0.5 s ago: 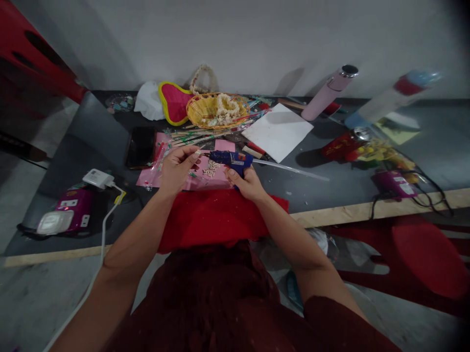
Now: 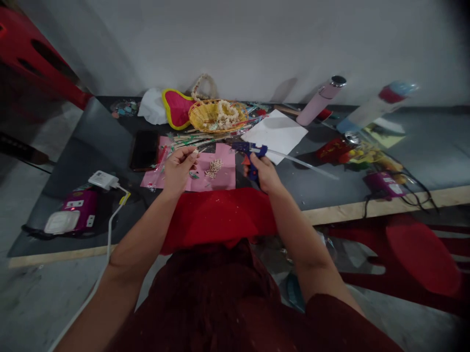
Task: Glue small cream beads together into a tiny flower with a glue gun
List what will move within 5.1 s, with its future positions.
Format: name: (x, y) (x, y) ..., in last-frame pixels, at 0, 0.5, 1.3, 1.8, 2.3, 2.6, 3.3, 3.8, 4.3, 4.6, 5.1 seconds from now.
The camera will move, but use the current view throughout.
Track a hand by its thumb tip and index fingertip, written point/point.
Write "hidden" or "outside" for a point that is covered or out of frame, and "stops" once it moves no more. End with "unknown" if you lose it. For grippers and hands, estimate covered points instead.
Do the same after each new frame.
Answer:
blue hot glue gun: (252, 151) (281, 150) stops
tiny cream bead flower: (196, 152) (197, 152) (202, 157) (209, 161) (213, 163) (209, 162) (202, 155) (214, 161) stops
left hand: (196, 154)/(195, 149) (196, 155)/(197, 150) (203, 158)/(203, 153) (210, 164)/(210, 159) (213, 167)/(215, 162) (210, 165)/(211, 160) (203, 159)/(203, 153) (211, 165)/(213, 161) stops
right hand: (252, 153)/(249, 159) (283, 147)/(289, 153) (218, 175)/(214, 175) (220, 164)/(217, 164) (220, 162)/(219, 163) (227, 156)/(227, 159) (281, 138)/(282, 131) (218, 163)/(218, 164) (216, 165)/(217, 164) (218, 165)/(217, 161) (216, 166)/(215, 166)

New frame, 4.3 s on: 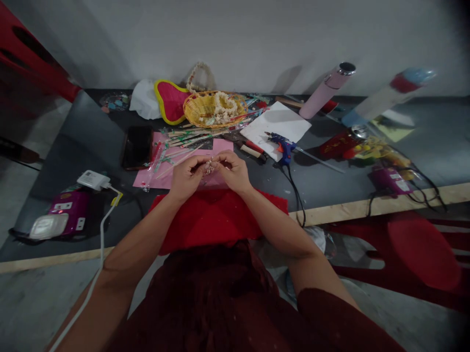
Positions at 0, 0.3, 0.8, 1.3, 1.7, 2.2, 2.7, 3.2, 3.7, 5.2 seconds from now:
tiny cream bead flower: (211, 161) (209, 160) (211, 163) (200, 155) (199, 154) (199, 155) (202, 156) (206, 160) (211, 162) (210, 163)
left hand: (209, 165)/(211, 160) (208, 163)/(209, 159) (210, 164)/(209, 162) (200, 156)/(198, 155) (199, 156)/(197, 153) (199, 157)/(198, 153) (202, 158)/(201, 154) (207, 162)/(207, 156) (212, 166)/(211, 162) (210, 168)/(210, 162)
right hand: (212, 163)/(213, 163) (214, 163)/(213, 159) (213, 164)/(211, 164) (236, 147)/(233, 155) (247, 142)/(245, 155) (245, 155)/(238, 146) (240, 156)/(235, 160) (232, 166)/(225, 169) (216, 164)/(212, 163) (216, 166)/(212, 162)

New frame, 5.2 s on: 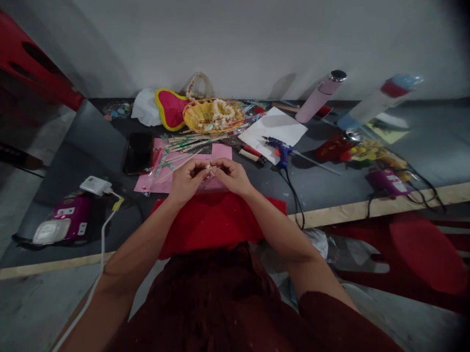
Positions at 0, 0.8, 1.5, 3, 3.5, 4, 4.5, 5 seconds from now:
right hand: (215, 170)/(211, 167) (213, 171)/(210, 171) (213, 170)/(209, 165) (217, 166)/(213, 160) (216, 167)/(213, 166) (230, 155)/(228, 161) (222, 162)/(222, 166) (219, 165)/(217, 167)

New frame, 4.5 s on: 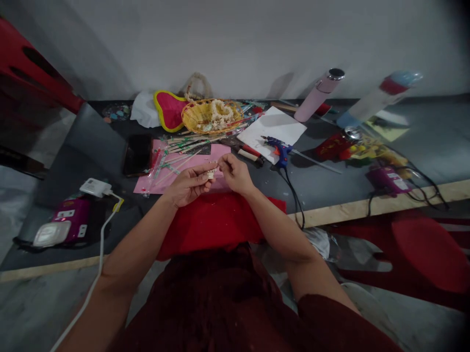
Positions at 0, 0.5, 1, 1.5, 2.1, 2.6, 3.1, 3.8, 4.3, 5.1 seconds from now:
tiny cream bead flower: (210, 175) (210, 174) (217, 176) (210, 174) (208, 171) (205, 168) (203, 166) (207, 168) stops
left hand: (209, 178)/(215, 166) (208, 177)/(214, 164) (216, 185)/(217, 164) (210, 177)/(212, 159) (208, 174)/(207, 162) (205, 171)/(208, 163) (204, 169)/(205, 158) (207, 171)/(204, 169) (206, 169)/(207, 172) (209, 171)/(209, 174)
right hand: (220, 162)/(220, 167) (217, 165)/(216, 168) (217, 165)/(216, 171) (230, 154)/(231, 165) (213, 172)/(207, 169) (226, 156)/(226, 169) (225, 157)/(221, 160) (213, 172)/(212, 160) (211, 173)/(208, 168) (212, 173)/(207, 167)

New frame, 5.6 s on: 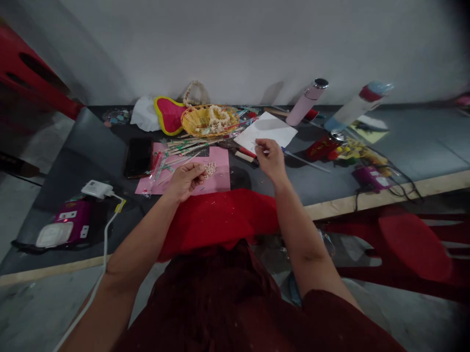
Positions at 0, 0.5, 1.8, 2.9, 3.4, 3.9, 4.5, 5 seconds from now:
blue hot glue gun: (272, 151) (275, 150) (232, 165) (232, 165) (231, 167) (274, 148) (273, 153) (273, 153)
tiny cream bead flower: (205, 167) (206, 169) (199, 163) (199, 163) (199, 163) (195, 160) (197, 161) (199, 163)
left hand: (206, 167)/(205, 170) (206, 172)/(205, 170) (200, 163)/(198, 165) (199, 163)/(196, 166) (199, 162)/(196, 163) (196, 161)/(192, 163) (198, 162)/(194, 164) (199, 163)/(196, 165)
right hand: (258, 148)/(255, 143) (275, 156)/(279, 158) (235, 171)/(230, 175) (234, 172)/(229, 175) (234, 172)/(229, 175) (282, 144)/(269, 157) (250, 152)/(250, 146) (232, 155)/(230, 157)

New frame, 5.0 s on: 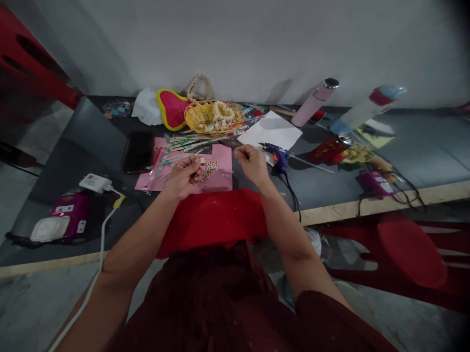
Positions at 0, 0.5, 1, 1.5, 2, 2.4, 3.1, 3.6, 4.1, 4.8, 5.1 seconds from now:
tiny cream bead flower: (202, 160) (197, 156) (200, 157) (207, 163) (210, 165) (210, 165) (210, 165) (210, 165) (207, 165) (205, 163) (201, 160)
left hand: (203, 161)/(199, 163) (197, 157)/(193, 159) (201, 159)/(197, 160) (208, 164)/(204, 167) (211, 166)/(206, 169) (211, 166)/(206, 170) (211, 167)/(206, 171) (210, 167)/(205, 170) (206, 164)/(204, 168) (205, 164)/(203, 165) (202, 161)/(199, 163)
right hand: (237, 153)/(234, 156) (229, 167)/(224, 164) (214, 173)/(212, 172) (216, 166)/(215, 168) (216, 167)/(214, 168) (216, 169)/(214, 168) (216, 170)/(213, 170) (218, 168)/(216, 169) (222, 165)/(226, 171) (236, 157)/(236, 155) (227, 164)/(224, 163)

